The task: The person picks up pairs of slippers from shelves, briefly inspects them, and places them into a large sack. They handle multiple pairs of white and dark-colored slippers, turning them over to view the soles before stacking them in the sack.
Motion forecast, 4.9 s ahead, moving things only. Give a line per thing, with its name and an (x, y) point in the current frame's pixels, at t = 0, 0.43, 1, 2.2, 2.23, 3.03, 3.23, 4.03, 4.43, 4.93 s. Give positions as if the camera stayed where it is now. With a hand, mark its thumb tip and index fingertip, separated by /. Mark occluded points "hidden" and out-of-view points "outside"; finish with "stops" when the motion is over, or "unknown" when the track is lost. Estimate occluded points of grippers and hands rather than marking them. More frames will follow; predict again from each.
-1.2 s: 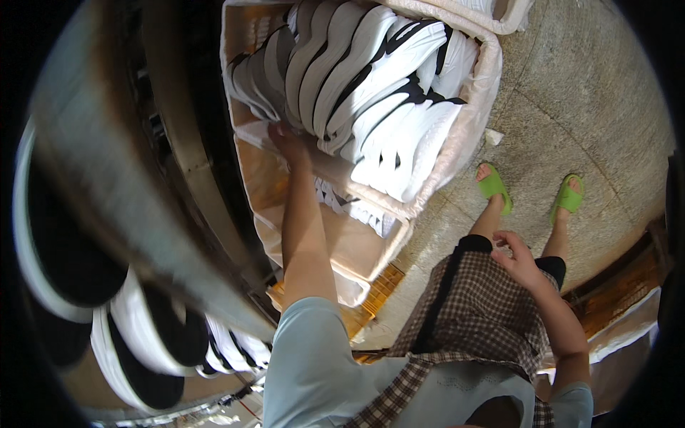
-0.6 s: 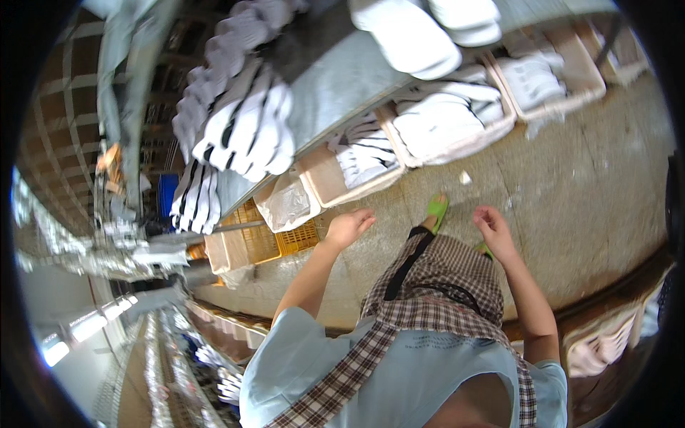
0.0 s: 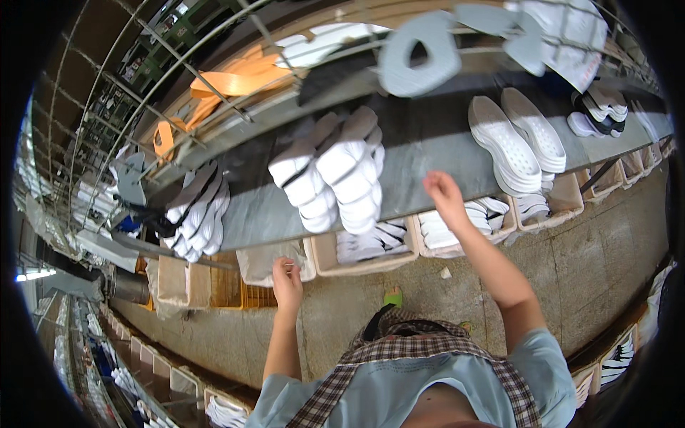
bunch of white soles with black tread: hidden hidden hidden (405, 311) (400, 314) (374, 295) (375, 296) (377, 335) (371, 332) (368, 342)
left hand: (296, 268)/(289, 261) (278, 267)/(264, 248) (281, 272)/(275, 250) (398, 303)/(421, 306) (395, 304)/(420, 312) (366, 303)/(387, 288) (365, 303)/(383, 279) (357, 334)/(378, 297) (354, 311)/(376, 305) (360, 320)/(379, 313)
right hand: (426, 186)/(428, 174) (420, 109)/(432, 105) (395, 79)/(407, 78) (375, 383)/(414, 363) (390, 385)/(421, 362) (351, 352)/(400, 328) (357, 352)/(401, 330) (379, 375)/(397, 358) (389, 379)/(404, 345) (384, 369)/(391, 341)

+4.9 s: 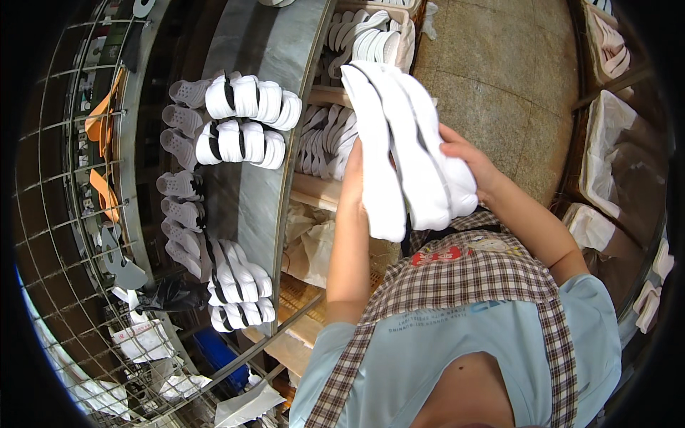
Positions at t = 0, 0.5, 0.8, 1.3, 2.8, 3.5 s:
bunch of white soles with black tread: (407, 150) (405, 140) (399, 155) (412, 144) (455, 215) (334, 172)
small stack of white and black soles: (221, 96) (221, 96) (221, 96) (221, 93) (430, 213) (343, 167)
left hand: (369, 142)/(380, 126) (305, 161)/(350, 125) (376, 138)/(360, 123) (265, 90)/(210, 81) (379, 213)/(392, 171) (334, 198)/(320, 194)
right hand: (446, 143)/(420, 126) (468, 128)/(438, 124) (430, 145)/(409, 130) (433, 141)/(413, 137) (446, 183)/(432, 193) (482, 164)/(480, 171)

